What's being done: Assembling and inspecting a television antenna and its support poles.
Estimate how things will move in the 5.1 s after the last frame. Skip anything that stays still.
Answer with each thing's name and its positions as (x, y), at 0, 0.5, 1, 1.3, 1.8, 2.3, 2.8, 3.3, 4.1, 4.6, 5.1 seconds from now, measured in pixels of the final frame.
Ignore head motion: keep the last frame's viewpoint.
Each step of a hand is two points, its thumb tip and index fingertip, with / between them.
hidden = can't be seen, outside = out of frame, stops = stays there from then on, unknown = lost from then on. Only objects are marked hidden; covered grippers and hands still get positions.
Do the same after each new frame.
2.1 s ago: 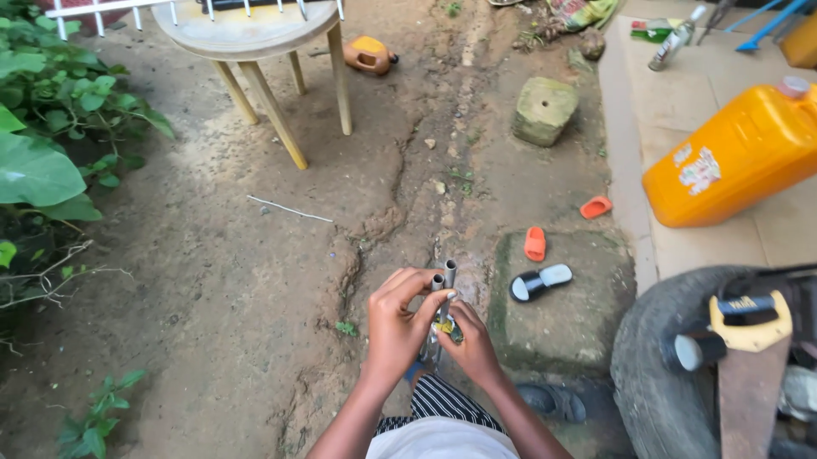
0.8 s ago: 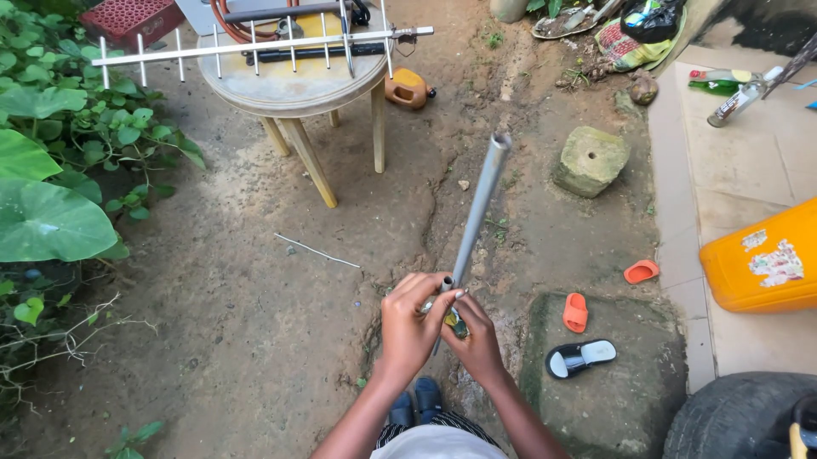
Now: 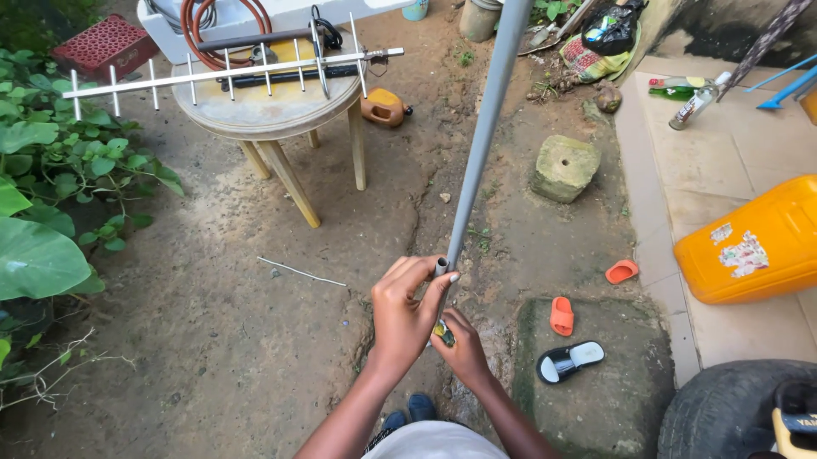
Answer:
pair of grey metal poles: (467, 204) (438, 198) (465, 202) (471, 238) (441, 215) (410, 227) (403, 236) (400, 220) (476, 148) (497, 114) (514, 68)
crumpled yellow and white wrapper: (443, 331) (448, 355) (472, 297) (455, 307) (453, 301) (454, 291) (429, 300) (436, 277) (486, 202) (505, 181) (512, 138)
left hand: (451, 276)/(444, 264) (445, 251)/(439, 238) (453, 282)/(445, 267) (448, 287)/(439, 273) (446, 301)/(430, 277) (437, 293)/(431, 280) (413, 276)/(408, 266) (420, 254)/(417, 244) (478, 185)/(471, 179) (507, 131)/(499, 127) (517, 91)/(507, 92)
right hand: (432, 335)/(438, 318) (444, 359)/(447, 345) (469, 310)/(480, 271) (440, 310)/(454, 276) (436, 306)/(441, 280) (438, 307)/(441, 272) (419, 308)/(424, 287) (425, 286)/(425, 264) (474, 206)/(477, 190) (495, 185)/(499, 172) (502, 142)/(508, 126)

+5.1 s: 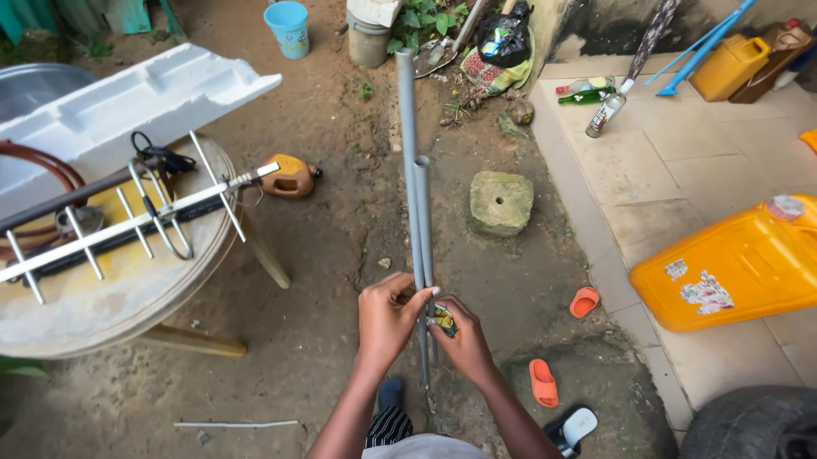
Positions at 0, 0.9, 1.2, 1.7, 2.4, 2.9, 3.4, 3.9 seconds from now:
pair of grey metal poles: (420, 236) (429, 167) (442, 173) (445, 153) (426, 147) (426, 165) (445, 185) (456, 196)
crumpled yellow and white wrapper: (442, 319) (437, 271) (449, 250) (452, 261) (452, 319) (473, 225) (465, 207) (464, 222)
left hand: (433, 289)/(420, 287) (432, 214)/(421, 211) (440, 232)/(435, 225) (447, 212)/(438, 207) (445, 206)/(438, 200) (438, 228)/(433, 226) (443, 243)/(439, 235) (443, 236)/(444, 226)
right hand: (430, 326)/(433, 303) (429, 275)/(434, 261) (438, 253)/(442, 241) (442, 266)/(445, 251) (449, 322)/(450, 310) (467, 226)/(469, 217) (450, 210)/(454, 195) (451, 224)/(455, 212)

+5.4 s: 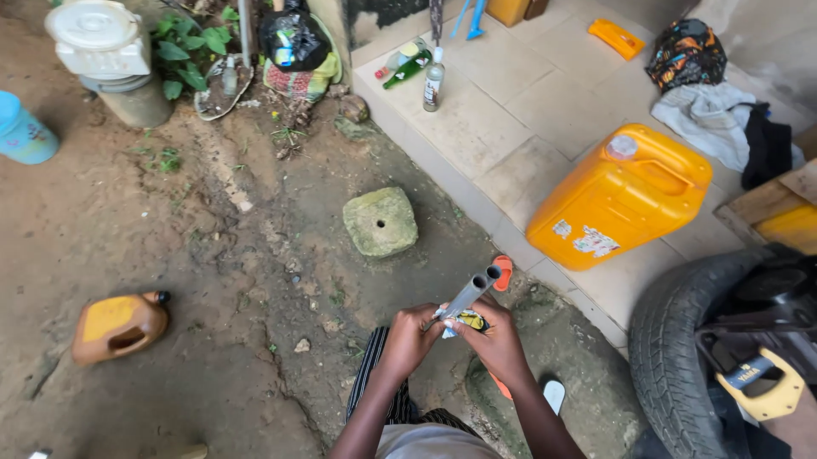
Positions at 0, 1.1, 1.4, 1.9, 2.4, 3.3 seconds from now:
pair of grey metal poles: (467, 296) (538, 80) (582, 74) (700, 25) (704, 21) outside
crumpled yellow and white wrapper: (466, 320) (528, 137) (564, 128) (655, 87) (672, 75) outside
left hand: (446, 326)/(447, 313) (554, 23)/outside (607, 13)/outside outside outside outside
right hand: (449, 325)/(447, 308) (518, 137)/(523, 123) (552, 127)/(558, 111) (640, 89)/(648, 75) (659, 74)/(665, 66) outside

